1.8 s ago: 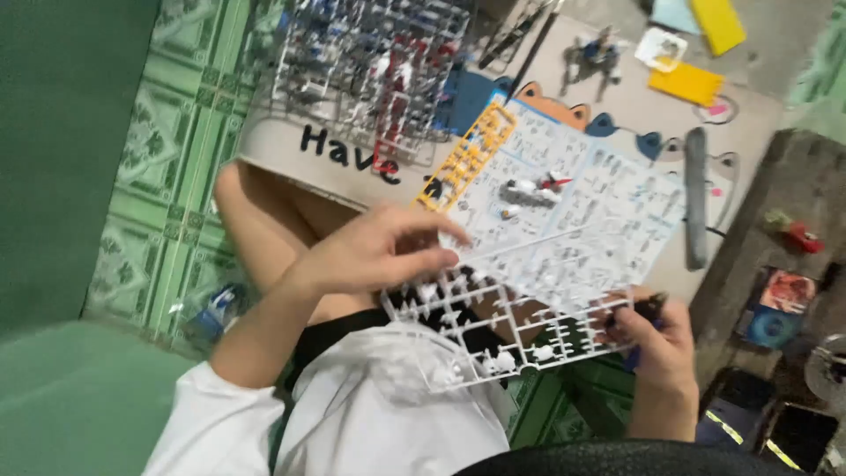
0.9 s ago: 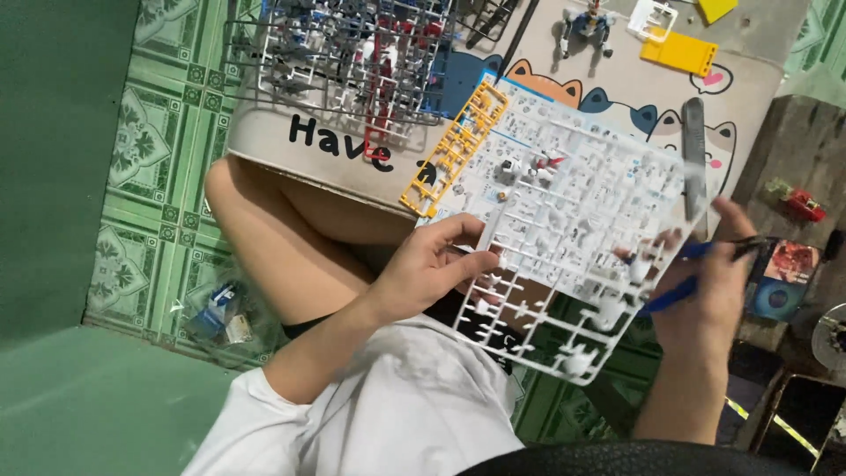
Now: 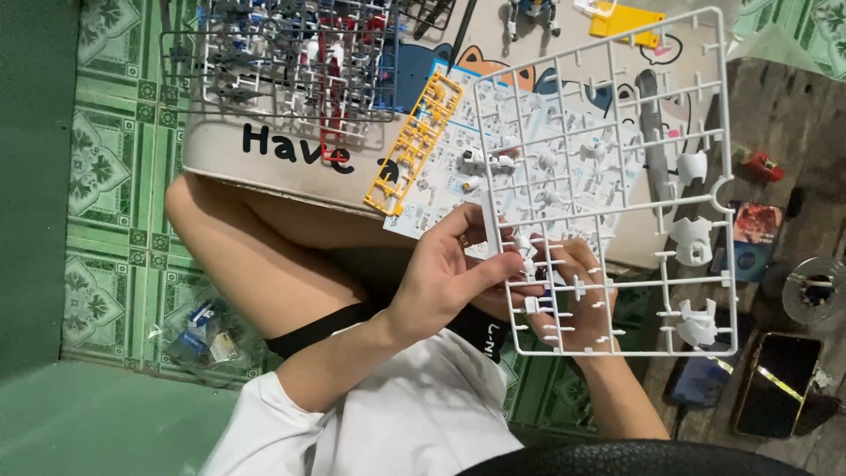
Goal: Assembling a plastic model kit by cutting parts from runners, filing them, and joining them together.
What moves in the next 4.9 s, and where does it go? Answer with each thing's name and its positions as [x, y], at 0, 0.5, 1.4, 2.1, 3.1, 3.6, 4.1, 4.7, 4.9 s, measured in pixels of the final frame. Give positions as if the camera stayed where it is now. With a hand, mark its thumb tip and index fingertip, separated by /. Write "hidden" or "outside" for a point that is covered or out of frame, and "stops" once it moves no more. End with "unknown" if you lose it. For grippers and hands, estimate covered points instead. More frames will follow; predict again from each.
white plastic parts runner: [601, 198] [626, 210] [620, 219] [627, 218] [627, 218] [633, 221] [632, 222] [597, 187] [561, 163]
blue-handled nippers: [553, 275] [558, 269] [556, 268] [560, 281] [557, 282] [560, 286] [560, 286] [598, 255] [625, 266]
left hand: [519, 257]/[513, 229] [536, 264]/[526, 237] [538, 270]/[531, 242] [539, 273]/[535, 245] [538, 269]/[534, 245] [536, 271]/[533, 248] [538, 272]/[535, 249] [520, 250]/[510, 221] [516, 250]/[498, 219]
right hand: [518, 297]/[538, 248] [527, 301]/[550, 248] [527, 304]/[544, 250] [528, 287]/[555, 248] [530, 308]/[553, 266] [536, 315]/[555, 268] [538, 302]/[554, 265] [608, 277]/[573, 240] [645, 282]/[613, 237]

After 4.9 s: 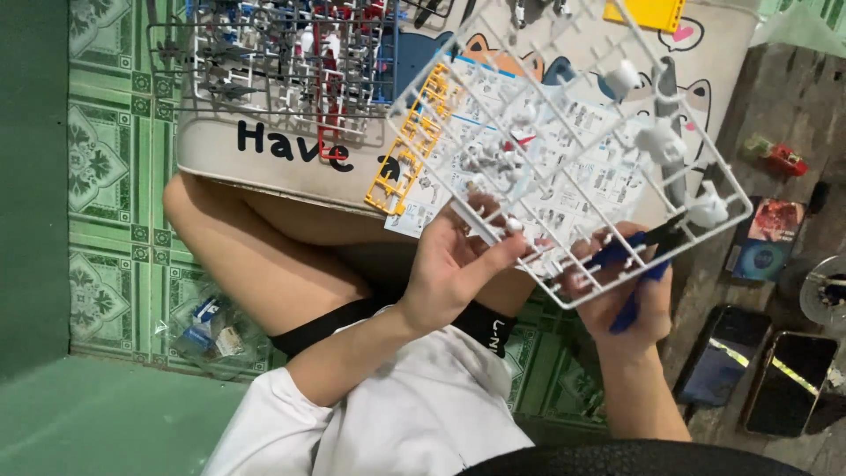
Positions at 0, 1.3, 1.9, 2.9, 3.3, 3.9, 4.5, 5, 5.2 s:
white plastic parts runner: [568, 152] [572, 187] [574, 191] [571, 192] [572, 193] [571, 189] [512, 172] [504, 158] [521, 167]
blue-handled nippers: [637, 262] [586, 278] [587, 281] [588, 281] [589, 282] [588, 277] [652, 255] [601, 258] [587, 261]
left hand: [519, 249]/[499, 216] [551, 286]/[543, 267] [557, 288]/[548, 270] [552, 287]/[545, 270] [553, 287]/[545, 270] [551, 283]/[545, 268] [537, 272]/[540, 233] [522, 249]/[523, 195] [527, 252]/[532, 195]
right hand: [658, 279]/[624, 230] [554, 277]/[575, 244] [554, 283]/[576, 249] [558, 284]/[581, 248] [554, 285]/[577, 248] [552, 279]/[583, 259] [640, 251]/[620, 232] [581, 240]/[594, 217] [567, 242]/[585, 219]

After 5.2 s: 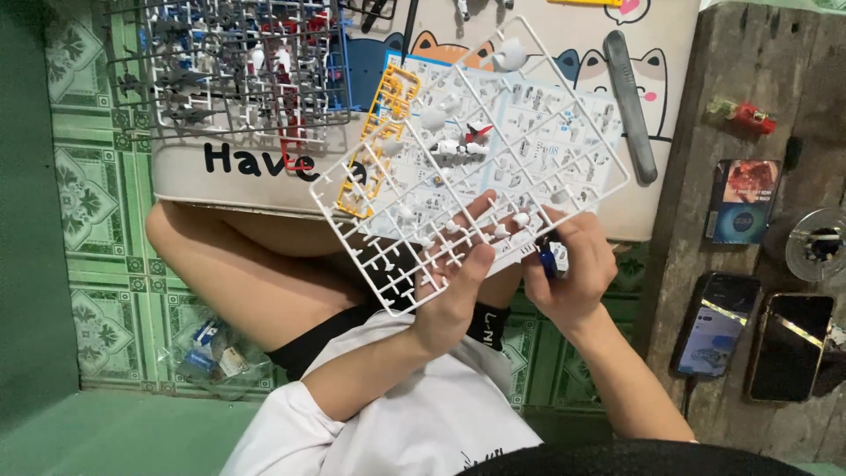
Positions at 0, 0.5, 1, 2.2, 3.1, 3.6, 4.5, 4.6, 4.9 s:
white plastic parts runner: [469, 168] [491, 177] [503, 179] [491, 184] [461, 144] [415, 146] [353, 143] [329, 139] [206, 31]
blue-handled nippers: [550, 254] [558, 254] [560, 254] [566, 253] [552, 220] [562, 185] [589, 219] stops
left hand: [483, 252]/[486, 194] [504, 267]/[507, 205] [505, 265]/[516, 210] [509, 274]/[518, 215] [480, 212]/[485, 160] [451, 211]/[456, 159] [403, 199]/[410, 155] [382, 192]/[392, 145] [252, 115]/[286, 116]
right hand: [528, 237]/[543, 212] [527, 246]/[552, 218] [535, 249]/[560, 219] [539, 243]/[561, 220] [537, 206]/[553, 171] [563, 163]/[572, 138] [439, 198]/[440, 180] [454, 193]/[452, 172] [513, 165]/[509, 148]

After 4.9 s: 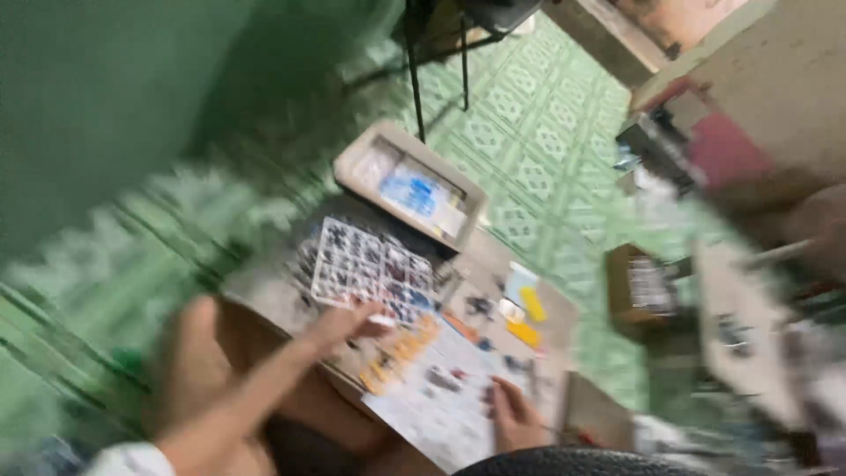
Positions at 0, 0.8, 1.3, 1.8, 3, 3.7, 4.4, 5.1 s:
white plastic parts runner: [373, 271] [378, 295] stops
grey sanding file: [566, 388] [569, 400] [525, 421] [502, 427] [498, 420] [497, 417] [496, 419] [480, 414]
small white model part: hidden hidden hidden [541, 464] [507, 436] [530, 441] [522, 456] [516, 464]
left hand: [376, 311]/[388, 318] [357, 327]/[366, 348] [486, 434]/[483, 382] [502, 430]/[500, 419] [496, 426]/[483, 437] [492, 422]/[478, 435] [490, 422]/[472, 435] [473, 417]/[457, 428]
right hand: [498, 392]/[495, 382] [569, 427]/[570, 425] [555, 460]/[552, 449] [539, 465]/[540, 457] [510, 434]/[504, 436] [527, 443]/[527, 437] [523, 458]/[527, 450] [521, 466]/[518, 455]

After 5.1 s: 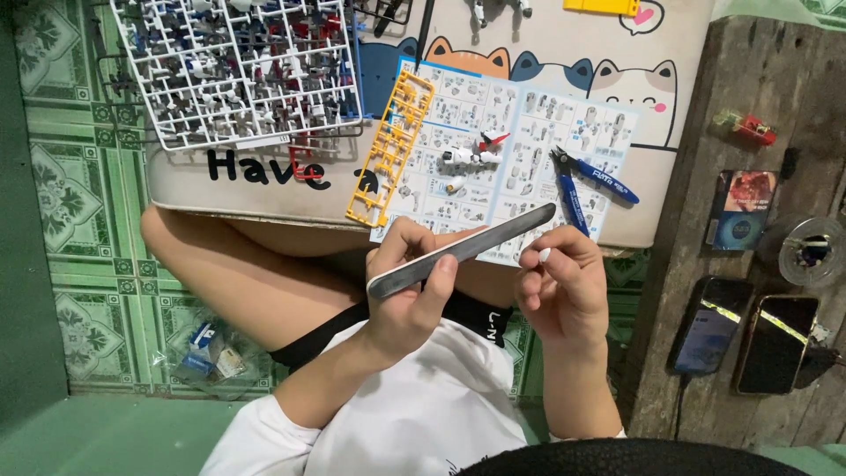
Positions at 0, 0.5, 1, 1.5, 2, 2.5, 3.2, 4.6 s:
grey sanding file: [463, 250] [489, 258] [493, 266] [482, 262] [475, 255] [488, 280] [485, 287] [474, 267]
small white model part: [543, 255] [527, 244] [510, 250] [493, 259] [486, 253] [563, 250] [531, 253] [500, 250]
left hand: [452, 256]/[431, 269] [479, 273]/[489, 249] [483, 289]/[502, 250] [465, 283]/[493, 242] [461, 271]/[485, 234] [496, 294]/[499, 264] [490, 299]/[501, 279] [471, 275]/[486, 257]
right hand: [550, 256]/[546, 244] [523, 242]/[530, 238] [514, 245]/[520, 242] [489, 265]/[498, 255] [486, 260]/[490, 250] [571, 255]/[575, 249] [530, 258]/[544, 259] [501, 248]/[508, 247]

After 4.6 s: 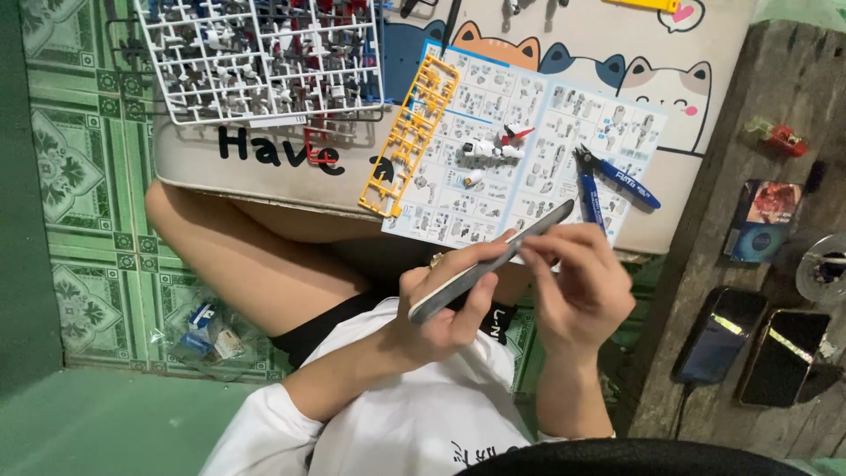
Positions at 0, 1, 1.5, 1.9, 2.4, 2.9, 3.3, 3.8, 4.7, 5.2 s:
grey sanding file: [492, 262] [489, 213] [492, 214] [491, 214] [491, 215] [495, 216] [501, 210] stops
small white model part: [520, 245] [527, 212] [524, 213] [533, 212] [508, 221] [539, 213] [542, 220] [570, 241] [585, 262] [548, 211]
white partly assembled model limb: [490, 152] [490, 152] [490, 152] [490, 152] [490, 152] [490, 152] [490, 152] [491, 204] [495, 280] [516, 185]
left hand: [489, 270]/[507, 252] [473, 218]/[477, 205] [486, 219]/[488, 213] [485, 219]/[488, 214] [490, 219]/[491, 214] [489, 220]/[489, 214] [489, 164]/[483, 137] [490, 216]/[500, 192] [508, 312]/[489, 274] [518, 205]/[520, 184]
right hand: [520, 243]/[528, 242] [528, 212]/[531, 210] [529, 213]/[528, 212] [538, 209]/[540, 211] [506, 225]/[508, 225] [541, 211]/[545, 209] [543, 223]/[546, 221] [570, 251]/[576, 234] [590, 271]/[598, 251] [552, 223]/[556, 204]

